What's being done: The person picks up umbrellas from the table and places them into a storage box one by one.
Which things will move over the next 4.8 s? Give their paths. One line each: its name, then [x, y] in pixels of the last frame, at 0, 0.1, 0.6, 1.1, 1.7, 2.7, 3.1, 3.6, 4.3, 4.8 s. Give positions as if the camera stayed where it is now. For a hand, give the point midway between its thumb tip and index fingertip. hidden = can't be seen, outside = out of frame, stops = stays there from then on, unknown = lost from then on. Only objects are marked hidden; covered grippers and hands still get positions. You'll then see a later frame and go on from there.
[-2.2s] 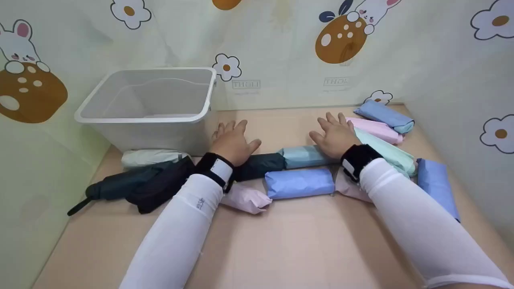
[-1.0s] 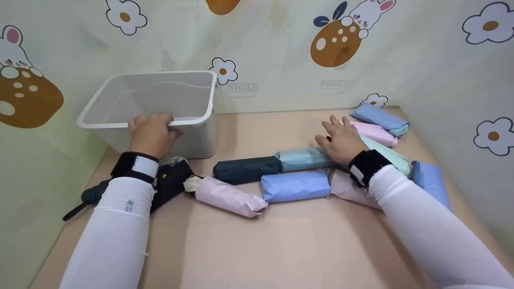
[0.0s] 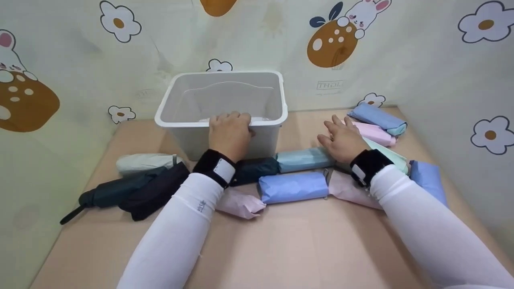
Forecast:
white plastic storage box: [222, 114] [229, 114] [248, 113] [263, 112] stops
light teal folded umbrella: [302, 160] [302, 160] [302, 160] [302, 160] [305, 162] [303, 159] [295, 115] [283, 74] [287, 96] [286, 108]
left hand: [247, 130] [253, 130] [275, 129] [289, 126] [231, 135] stops
right hand: [319, 131] [320, 131] [322, 133] [316, 144] [313, 165] [318, 161] [306, 126] [292, 91] [293, 109] [292, 110]

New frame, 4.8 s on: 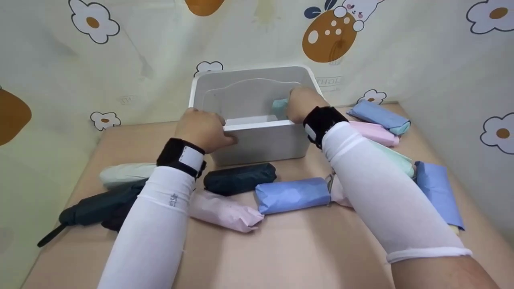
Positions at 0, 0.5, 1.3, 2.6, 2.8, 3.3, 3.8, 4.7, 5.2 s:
light teal folded umbrella: [282, 108] [282, 116] [280, 116] [271, 116] stops
right hand: [288, 110] [286, 112] [289, 115] [284, 117] [284, 116] [283, 105] [285, 99] [328, 126] [324, 142]

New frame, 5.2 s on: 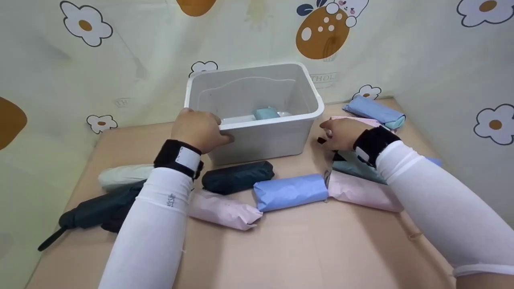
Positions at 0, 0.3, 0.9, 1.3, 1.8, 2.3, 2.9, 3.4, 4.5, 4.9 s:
right hand: [320, 138] [313, 139] [306, 152] [307, 157] [307, 150] [308, 157] [311, 154] [316, 147] [320, 145] [323, 146]

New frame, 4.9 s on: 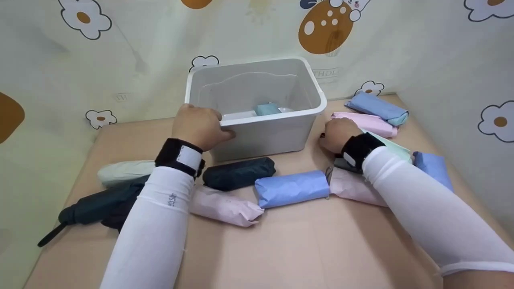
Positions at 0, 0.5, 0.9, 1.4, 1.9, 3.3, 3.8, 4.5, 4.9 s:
bright pink folded umbrella: [365, 124] [365, 124] [365, 124] [360, 125] [359, 125] [357, 128] [347, 129] [332, 122] [329, 108]
right hand: [325, 142] [323, 124] [321, 127] [340, 129] [336, 124] [342, 127] [338, 129] [327, 124] [316, 107]

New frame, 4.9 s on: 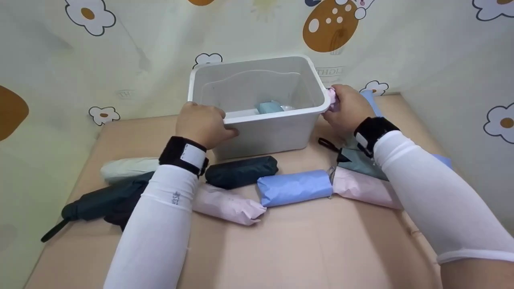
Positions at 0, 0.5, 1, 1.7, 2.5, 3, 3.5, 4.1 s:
bright pink folded umbrella: [333, 107] [331, 106] [331, 106] [332, 107] [332, 109] [332, 109] [338, 104] [353, 55]
right hand: [320, 105] [324, 97] [323, 100] [319, 108] [319, 112] [321, 111] [328, 103] [345, 55]

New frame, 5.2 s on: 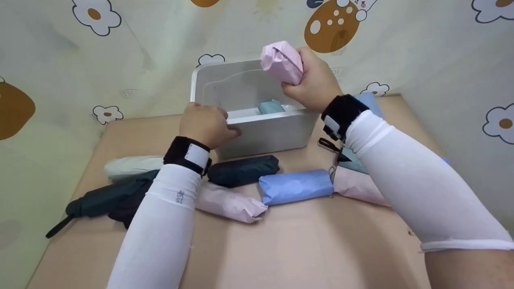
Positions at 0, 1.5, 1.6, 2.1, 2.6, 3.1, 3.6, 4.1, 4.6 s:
bright pink folded umbrella: hidden [268, 103] [267, 106] [268, 110] [268, 110] [267, 110] [281, 109] stops

